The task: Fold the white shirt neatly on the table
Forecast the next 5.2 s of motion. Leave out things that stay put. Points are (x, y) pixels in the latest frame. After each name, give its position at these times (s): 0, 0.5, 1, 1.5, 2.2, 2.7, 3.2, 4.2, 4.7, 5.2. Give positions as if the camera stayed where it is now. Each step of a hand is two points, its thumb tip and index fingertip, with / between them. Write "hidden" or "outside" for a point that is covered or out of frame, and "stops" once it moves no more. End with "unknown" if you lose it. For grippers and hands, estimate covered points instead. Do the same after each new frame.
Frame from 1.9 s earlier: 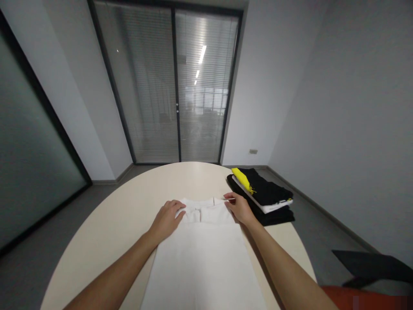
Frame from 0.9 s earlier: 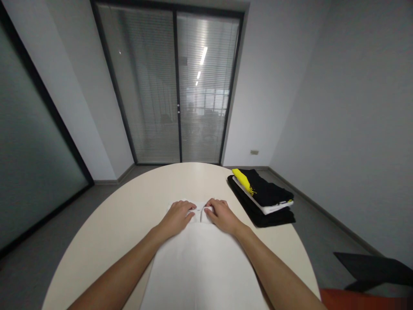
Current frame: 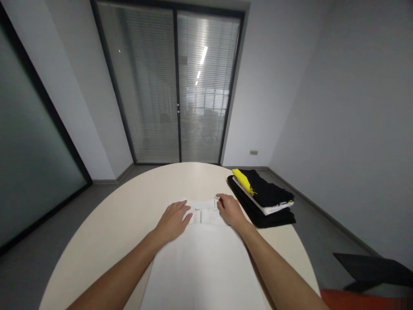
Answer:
left hand: (190, 214)/(190, 209) (188, 221)/(191, 209) (185, 221)/(186, 212) (173, 224)/(172, 221) (174, 212)/(171, 213) (177, 205)/(176, 204) (174, 197)/(174, 194) (170, 205)/(172, 195) (171, 204)/(174, 197) (175, 207)/(174, 193)
right hand: (219, 202)/(216, 197) (211, 210)/(208, 202) (211, 214)/(209, 207) (223, 224)/(229, 224) (226, 209)/(226, 212) (226, 205)/(223, 201) (227, 197)/(225, 190) (229, 203)/(225, 197) (228, 198)/(227, 190) (229, 198)/(228, 193)

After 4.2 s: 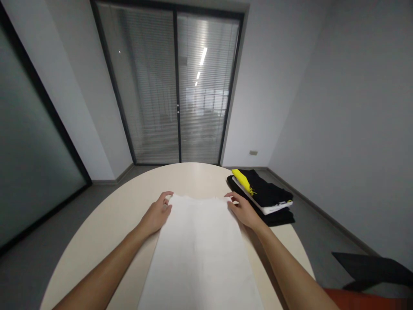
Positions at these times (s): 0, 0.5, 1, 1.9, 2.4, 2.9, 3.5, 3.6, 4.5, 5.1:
white shirt: (201, 248) (201, 246) (203, 245) (204, 243) (205, 245) (204, 243) (204, 212) (204, 212) (202, 198) (203, 198)
left hand: (171, 205)/(173, 195) (171, 204)/(174, 197) (176, 207)/(175, 193) (182, 217)/(181, 204) (189, 222)/(184, 206) (188, 218)/(184, 204) (184, 217)/(184, 209) (185, 219)/(186, 212) (175, 228)/(180, 209) (180, 215)/(183, 210)
right hand: (229, 203)/(225, 197) (228, 197)/(228, 190) (229, 198)/(228, 193) (228, 200)/(224, 196) (225, 200)/(222, 195) (213, 217)/(214, 209) (210, 210)/(215, 197) (212, 210)/(216, 201) (220, 204)/(227, 194) (235, 208)/(230, 201)

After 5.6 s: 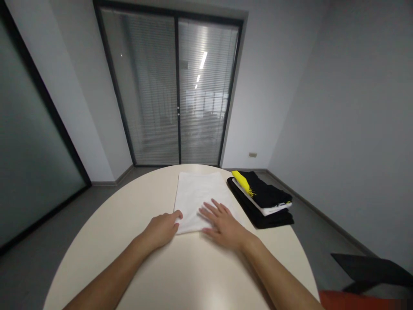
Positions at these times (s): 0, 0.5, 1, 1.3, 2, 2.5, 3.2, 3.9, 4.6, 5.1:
white shirt: (203, 201) (203, 201) (203, 203) (204, 227) (203, 242) (203, 246) (204, 247) (204, 247) (206, 243) (206, 234)
left hand: (176, 224)/(181, 218) (183, 234)/(192, 228) (183, 240)/(193, 236) (193, 244)/(197, 232) (198, 270)/(205, 224) (205, 300)/(216, 238) (204, 242)/(208, 221) (190, 219)/(186, 202) (215, 273)/(217, 228) (222, 288)/(216, 233)
right hand: (204, 231)/(200, 211) (208, 233)/(201, 229) (210, 237)/(205, 238) (202, 268)/(199, 265) (209, 225)/(207, 206) (209, 219)/(210, 204) (210, 212)/(214, 199) (196, 233)/(198, 210) (206, 227)/(205, 206) (213, 223)/(211, 209)

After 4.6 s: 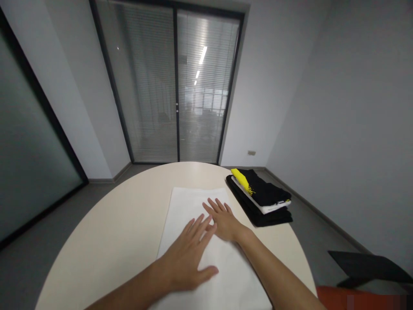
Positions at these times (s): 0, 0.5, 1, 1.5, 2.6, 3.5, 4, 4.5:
white shirt: (205, 242) (205, 233) (200, 211) (200, 211) (195, 243) (197, 242) (198, 237) (199, 237)
left hand: (213, 273)/(216, 227) (221, 288)/(215, 232) (209, 235)/(201, 212) (196, 226)/(197, 210) (167, 202)/(167, 198) (166, 202)/(164, 202) (168, 194)/(165, 195) (165, 199)/(167, 192)
right hand: (205, 226)/(204, 204) (212, 221)/(209, 207) (212, 208)/(210, 201) (201, 221)/(198, 208) (218, 208)/(218, 211) (224, 198)/(225, 197) (227, 192)/(231, 193) (229, 198)/(224, 197)

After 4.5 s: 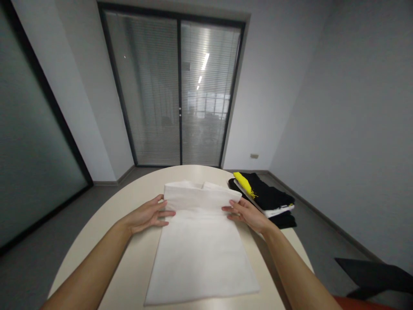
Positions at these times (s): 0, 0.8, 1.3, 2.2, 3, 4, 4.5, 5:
white shirt: (201, 240) (200, 232) (202, 228) (202, 229) (202, 234) (201, 232) (200, 233) (200, 227)
left hand: (169, 202)/(171, 195) (171, 214)/(172, 210) (169, 224)/(172, 223) (175, 211)/(178, 203) (171, 211)/(175, 206) (171, 206)/(172, 204) (173, 202)/(171, 203) (171, 203)/(170, 199)
right hand: (231, 201)/(227, 200) (232, 220)/(234, 216) (235, 226)/(233, 220) (232, 246)/(229, 237) (230, 206)/(226, 207) (229, 210)/(228, 206) (228, 204)/(227, 204) (228, 202)/(228, 200)

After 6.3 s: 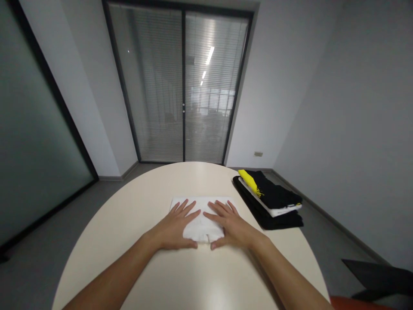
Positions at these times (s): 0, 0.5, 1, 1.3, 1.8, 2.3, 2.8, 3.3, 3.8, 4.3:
white shirt: (203, 220) (202, 210) (204, 211) (204, 210) (204, 210) (204, 210) (204, 210) (204, 211) stops
left hand: (196, 249)/(200, 211) (175, 225)/(181, 218) (179, 218)/(180, 222) (175, 219)/(179, 214) (176, 226)/(176, 222) (180, 218)/(183, 216) (179, 203)/(178, 208) (182, 215)/(185, 213) (180, 216)/(184, 205) (179, 207)/(184, 209)
right hand: (213, 249)/(204, 213) (220, 219)/(217, 212) (192, 228)/(191, 224) (194, 229)/(194, 228) (194, 224)/(192, 223) (201, 217)/(194, 215) (211, 211)/(206, 204) (239, 220)/(228, 212) (230, 208)/(226, 206) (232, 224)/(225, 211)

